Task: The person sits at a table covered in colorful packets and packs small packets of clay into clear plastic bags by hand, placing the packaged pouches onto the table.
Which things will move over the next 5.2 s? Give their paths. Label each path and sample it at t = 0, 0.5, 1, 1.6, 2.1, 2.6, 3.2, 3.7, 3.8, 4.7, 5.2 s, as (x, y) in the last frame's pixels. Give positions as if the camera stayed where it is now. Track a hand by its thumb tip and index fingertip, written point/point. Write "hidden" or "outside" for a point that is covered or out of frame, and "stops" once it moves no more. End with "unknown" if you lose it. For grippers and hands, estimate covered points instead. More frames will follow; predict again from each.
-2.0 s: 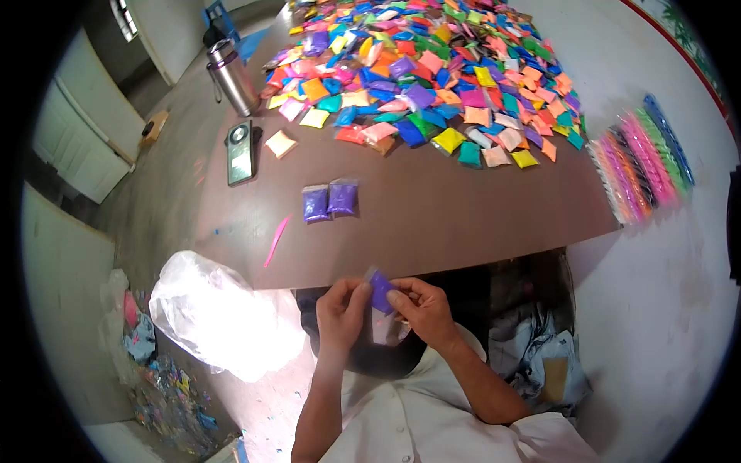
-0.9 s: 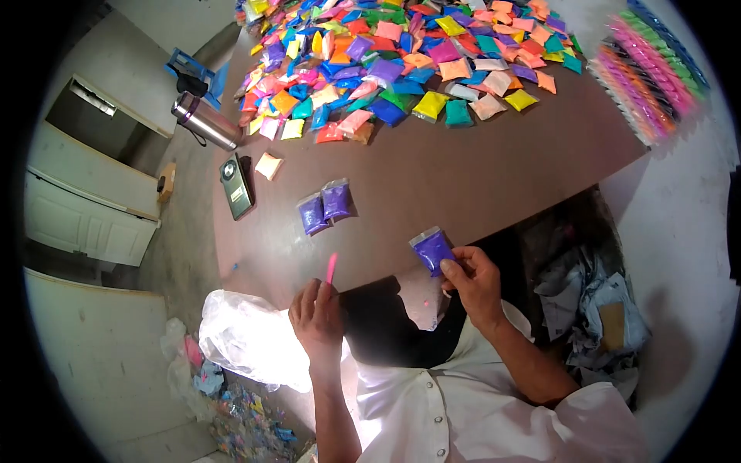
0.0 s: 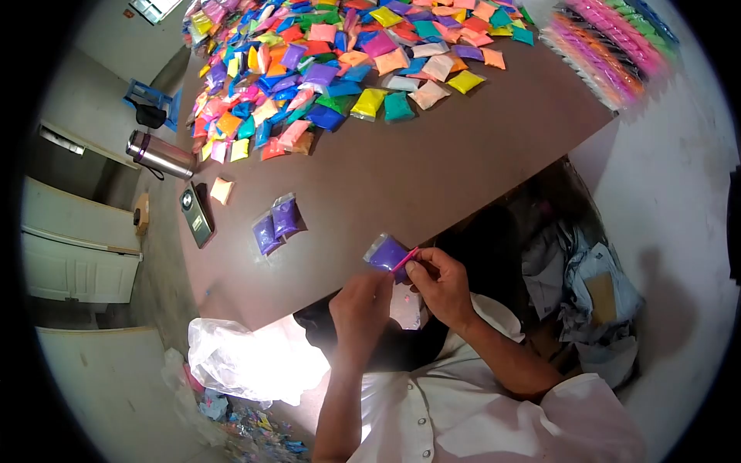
purple clay packet in clear bag: (389, 256) (406, 253) (406, 250) (443, 238) (494, 221) (498, 222) (493, 222) (493, 223) (493, 222) (506, 223) (504, 220)
pink plastic sculpting knife: (401, 264) (386, 249) (412, 262) (342, 240) (366, 229) (343, 239) (382, 257) (310, 237) (309, 234) (320, 241) (360, 235)
left hand: (386, 277)/(383, 276) (388, 260)/(383, 263) (394, 279)/(393, 283) (336, 249)/(333, 246) (362, 243)/(360, 239) (339, 249)/(339, 247) (377, 268)/(376, 264) (309, 246)/(306, 245) (308, 241)/(306, 240) (317, 254)/(316, 251) (361, 245)/(359, 243)
right hand: (411, 265)/(407, 258) (424, 262)/(422, 256) (429, 257)/(423, 253) (464, 247)/(458, 243) (511, 232)/(507, 227) (516, 233)/(511, 227) (513, 232)/(508, 225) (513, 232)/(508, 227) (513, 232)/(508, 227) (525, 233)/(520, 227) (523, 229)/(518, 223)

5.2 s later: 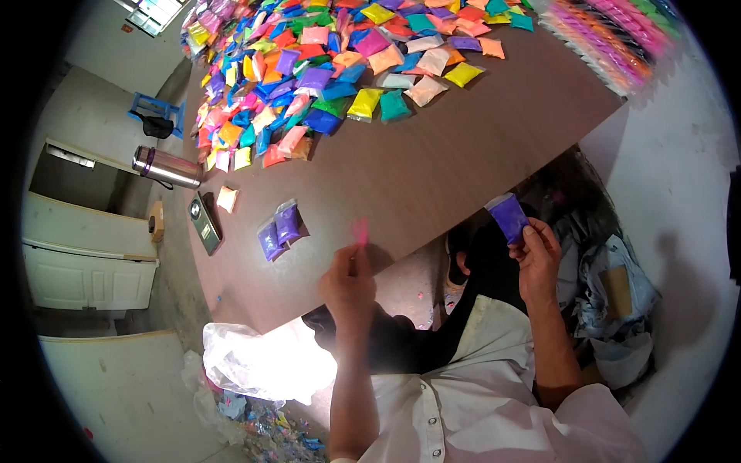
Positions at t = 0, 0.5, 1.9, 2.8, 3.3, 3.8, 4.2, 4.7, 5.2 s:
purple clay packet in clear bag: (508, 219) (518, 218) (436, 241) (364, 324) (302, 283) (277, 280) (284, 274) (290, 282) (293, 291)
pink plastic sculpting knife: (361, 238) (389, 230) (394, 219) (389, 226) stops
left hand: (361, 249)/(358, 248) (381, 243)/(380, 241) (385, 245)/(376, 237) (341, 310)/(346, 310) (295, 282)/(305, 280) (282, 282)/(287, 274) (287, 280)/(292, 278) (284, 279)/(289, 278) (281, 280)/(283, 277)
right hand: (528, 227)/(523, 221) (537, 229)/(533, 222) (454, 260)/(450, 250) (359, 316)/(358, 307) (302, 279)/(303, 269) (280, 276)/(281, 265) (288, 267)/(284, 256) (291, 272)/(289, 264) (288, 279)/(288, 270)

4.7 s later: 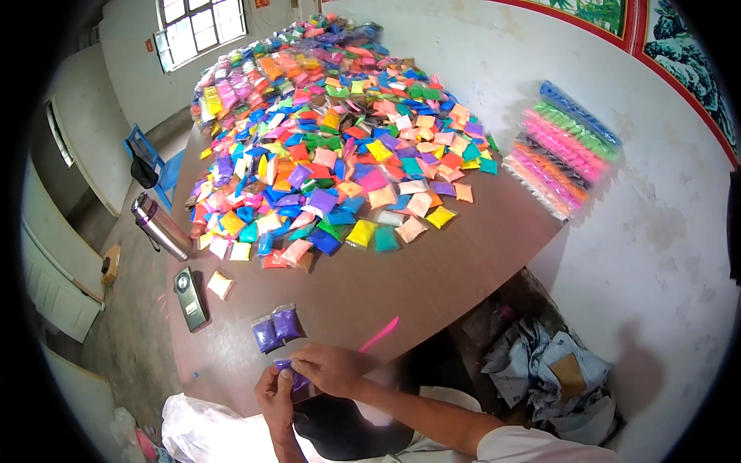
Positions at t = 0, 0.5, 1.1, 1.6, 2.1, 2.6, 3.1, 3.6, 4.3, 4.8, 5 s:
purple clay packet in clear bag: (292, 373) (294, 380) (289, 371) (291, 363) (290, 358) (291, 360) (289, 369) (294, 378) (289, 376) (287, 365) (283, 365)

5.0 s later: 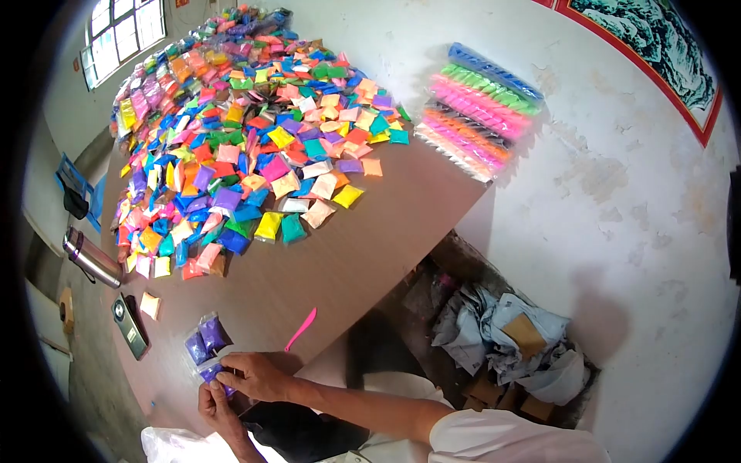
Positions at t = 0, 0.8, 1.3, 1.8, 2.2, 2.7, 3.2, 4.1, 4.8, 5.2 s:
purple clay packet in clear bag: (217, 376) (218, 367) (223, 373) (226, 378) (230, 384) (229, 384) (218, 376) (219, 367) (224, 368) (222, 378)
left hand: (212, 380)/(223, 386) (221, 382)/(222, 377) (226, 384)/(223, 375) (221, 384)/(221, 378) (215, 383)/(216, 379) (223, 384)/(222, 374) (218, 382)/(221, 375) (228, 384)/(224, 374) (231, 384)/(228, 376) (216, 383)/(215, 377)

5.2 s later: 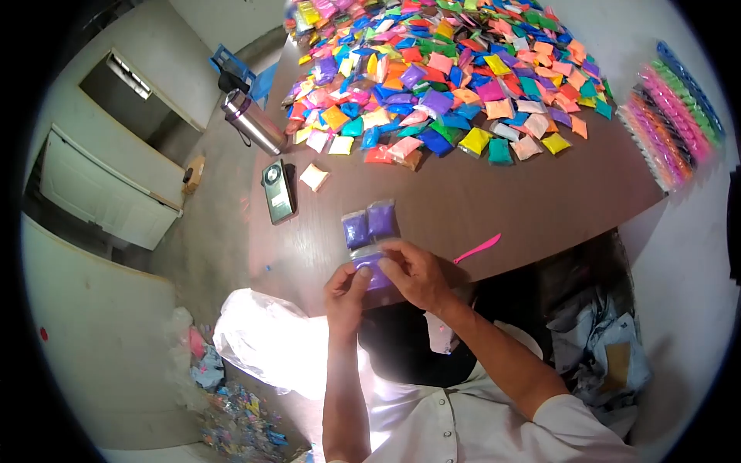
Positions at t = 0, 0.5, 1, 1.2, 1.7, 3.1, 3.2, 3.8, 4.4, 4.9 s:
purple clay packet in clear bag: (372, 267) (327, 237) stops
purple clay packet in clear bag: hidden hidden hidden hidden hidden (424, 219) (433, 248) (431, 295) (428, 305) (426, 269)
left hand: (364, 270)/(366, 263) (319, 233)/(315, 229) (321, 220)/(312, 216) (327, 191)/(321, 187) (353, 118)/(349, 112) (402, 231)/(400, 220) (410, 254)/(409, 244) (418, 298)/(419, 293) (426, 306)/(429, 300) (430, 275)/(434, 268)
right hand: (383, 264)/(380, 253) (517, 219)/(515, 212) (535, 213)/(534, 205) (535, 212)/(535, 204) (534, 213)/(534, 207) (531, 211)/(531, 205) (523, 215)/(523, 205) (444, 289)/(447, 276) (439, 301)/(437, 291) (434, 259)/(434, 251)

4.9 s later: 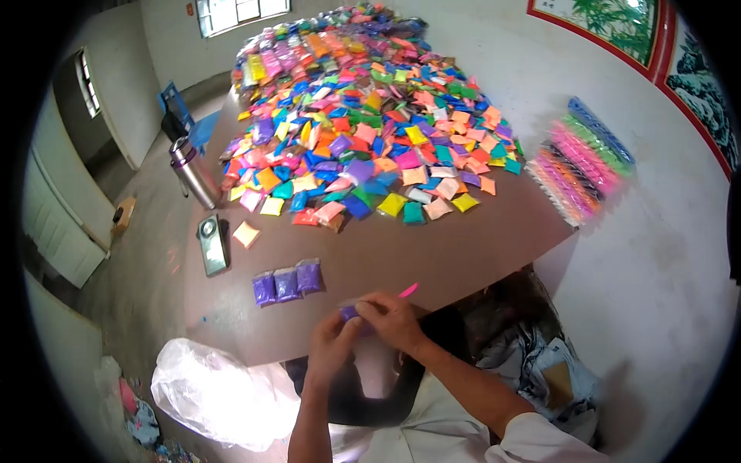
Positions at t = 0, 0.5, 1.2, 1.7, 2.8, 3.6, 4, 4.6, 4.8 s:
left hand: (357, 321)/(360, 315) (351, 319)/(353, 314) (346, 319)/(346, 319) (344, 318)/(349, 309) (338, 318)/(342, 316) stops
right hand: (359, 307)/(359, 301) (356, 306)/(355, 298) (353, 307)/(358, 305) (354, 312)/(352, 308) (350, 318)/(349, 312) (356, 310)/(354, 307) (356, 316)/(352, 307) stops

